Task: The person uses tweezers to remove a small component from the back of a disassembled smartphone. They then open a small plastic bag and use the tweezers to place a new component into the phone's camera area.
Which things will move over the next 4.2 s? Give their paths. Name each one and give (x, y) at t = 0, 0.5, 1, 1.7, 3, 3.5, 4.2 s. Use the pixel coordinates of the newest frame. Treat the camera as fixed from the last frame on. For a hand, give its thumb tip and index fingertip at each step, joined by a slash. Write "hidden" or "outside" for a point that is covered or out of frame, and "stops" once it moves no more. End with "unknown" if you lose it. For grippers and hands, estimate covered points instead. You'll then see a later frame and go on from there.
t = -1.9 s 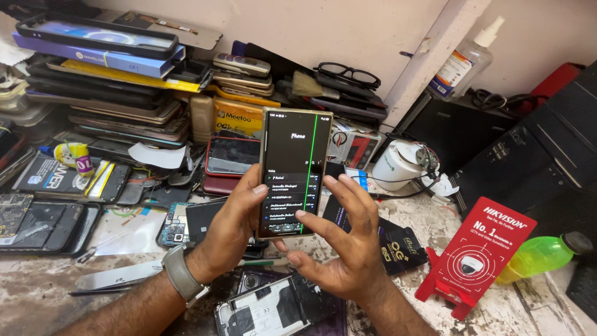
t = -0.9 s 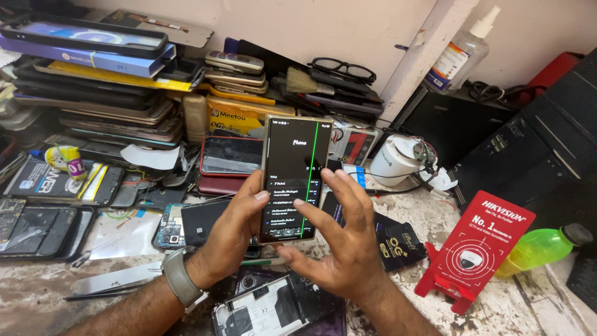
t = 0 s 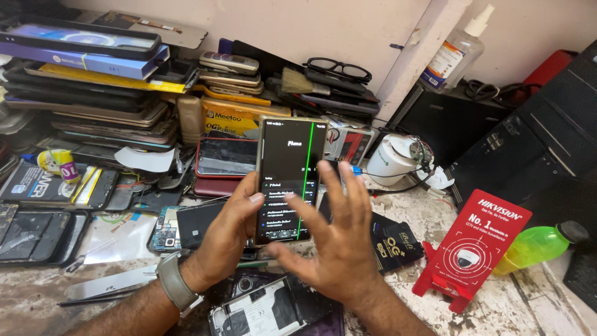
smartphone with green line on screen: (290, 180) (277, 172) (273, 170) (162, 220) hidden hidden hidden
disassembled smartphone with exposed battery: (269, 311) (269, 311) (269, 311) (269, 311) (275, 328) (281, 317) (304, 305)
left hand: (257, 194)/(282, 169) (245, 185)/(273, 159) (238, 180)/(266, 152) (143, 258)/(212, 223) outside/(268, 302) outside/(273, 287) outside/(284, 281)
right hand: (269, 250)/(292, 194) (301, 221)/(324, 187) (308, 216)/(329, 184) (327, 202)/(347, 177) (441, 241)/(458, 226) (405, 325)/(414, 309) (403, 324)/(412, 307)

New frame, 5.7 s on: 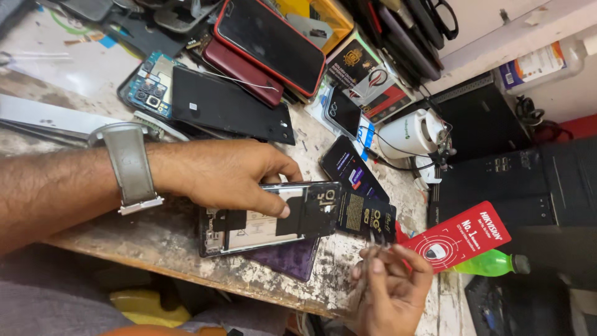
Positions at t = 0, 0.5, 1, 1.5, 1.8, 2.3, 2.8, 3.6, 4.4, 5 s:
disassembled smartphone with exposed battery: (271, 217) (273, 207) (269, 204) (268, 202) (267, 201) (266, 200) (267, 201) (270, 200) (270, 202) (265, 200)
curved metal tweezers: (364, 275) (406, 239) (359, 221) (348, 221) (348, 221) (347, 219) (345, 219) (357, 212) (360, 203) (376, 223)
left hand: (287, 219)/(298, 194) (282, 206)/(302, 187) (275, 203)/(294, 186) (277, 201)/(300, 183) (275, 199)/(299, 182) (278, 198)/(297, 180) (275, 199)/(300, 181) (274, 199)/(299, 178) (274, 205)/(303, 185) (274, 197)/(302, 180)
right hand: (376, 261)/(391, 247) (396, 241)/(398, 218) (339, 206)/(357, 203) (329, 202)/(346, 205) (328, 202)/(345, 204) (328, 201)/(344, 203) (327, 202)/(345, 204) (334, 203)/(348, 202) (340, 202)/(351, 198) (358, 211)/(370, 208)

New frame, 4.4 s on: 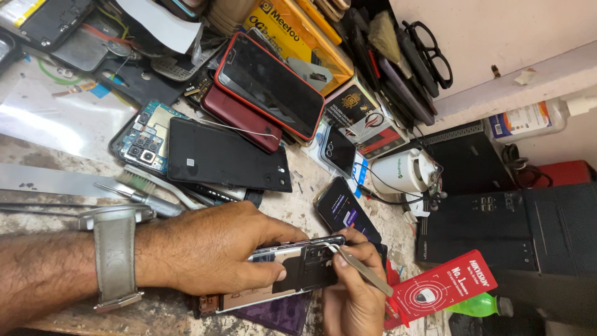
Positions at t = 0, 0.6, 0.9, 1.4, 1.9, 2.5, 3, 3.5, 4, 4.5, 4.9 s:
curved metal tweezers: (360, 268) (378, 294) (353, 291) (351, 292) (351, 290) (359, 278) (358, 283) (343, 292) (343, 290) (349, 291) (351, 290)
left hand: (276, 278)/(304, 249) (276, 271)/(303, 245) (276, 271)/(301, 248) (279, 270)/(321, 224) (279, 270)/(322, 229) (278, 271)/(320, 232) stops
right hand: (338, 258)/(349, 254) (357, 272)/(369, 269) (327, 269)/(341, 266) (325, 265)/(341, 264) (326, 263)/(341, 262) (331, 265)/(344, 256) (332, 266)/(346, 260) (321, 266)/(337, 267) (324, 268)/(339, 269) (327, 264)/(338, 266) (325, 264)/(338, 263)

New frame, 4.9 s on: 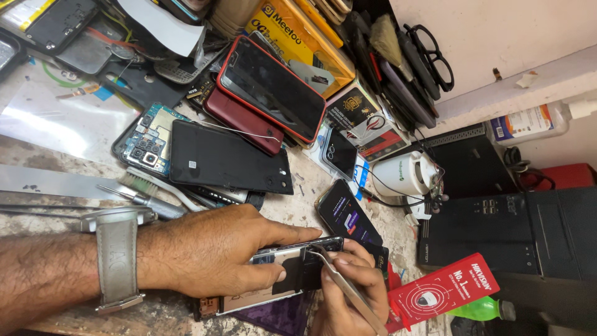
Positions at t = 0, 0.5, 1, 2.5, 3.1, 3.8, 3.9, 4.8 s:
curved metal tweezers: (351, 291) (351, 290) (347, 286) (343, 289) (364, 292) (376, 291) (374, 293) (370, 269)
left hand: (279, 275)/(319, 235) (280, 276)/(323, 236) (277, 274)/(320, 234) (280, 273)/(320, 231) (281, 274)/(320, 234) (276, 274)/(317, 235) (277, 276)/(317, 235) (276, 277)/(298, 232)
right hand: (325, 266)/(338, 265) (328, 267)/(340, 266) (323, 267)/(341, 264) (325, 277)/(341, 268) (353, 283)/(365, 276) (363, 283)/(379, 266) (364, 285)/(377, 270) (357, 272)/(370, 256)

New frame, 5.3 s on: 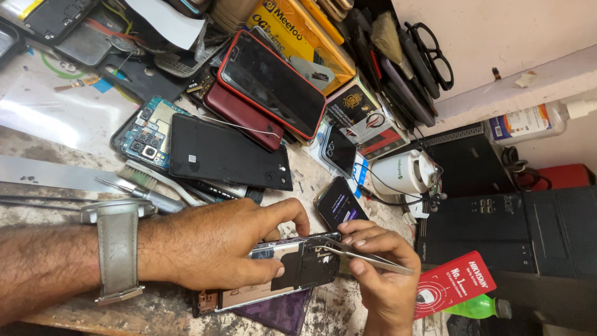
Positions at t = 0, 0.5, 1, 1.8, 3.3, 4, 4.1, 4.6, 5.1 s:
curved metal tweezers: (368, 258) (366, 254) (365, 251) (362, 251) (360, 249) (381, 300) (389, 290) (350, 288) (349, 286)
right hand: (350, 262)/(361, 247) (355, 259)/(360, 246) (352, 253)/(359, 243) (350, 253)/(358, 244) (353, 250)/(359, 240) (466, 304)/(377, 280) (471, 302)/(389, 283) (348, 293)/(357, 281) (344, 284)/(355, 275)

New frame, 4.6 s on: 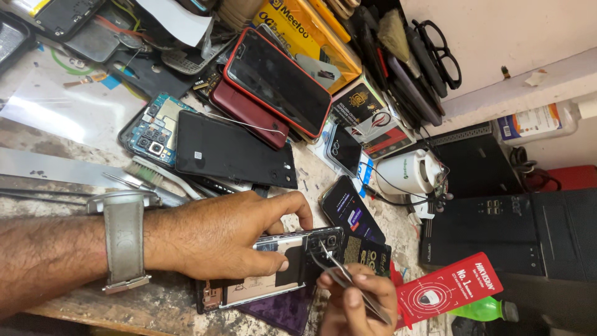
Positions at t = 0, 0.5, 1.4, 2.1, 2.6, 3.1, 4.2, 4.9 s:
curved metal tweezers: (354, 286) (353, 283) (349, 285) (347, 282) (341, 290) (344, 292) (316, 271) (319, 267)
right hand: (352, 290)/(361, 279) (348, 281)/(359, 273) (339, 283)/(354, 276) (337, 281)/(349, 277) (323, 283)/(338, 282) (330, 289)/(345, 284) (315, 254)/(313, 236) (308, 253)/(314, 240)

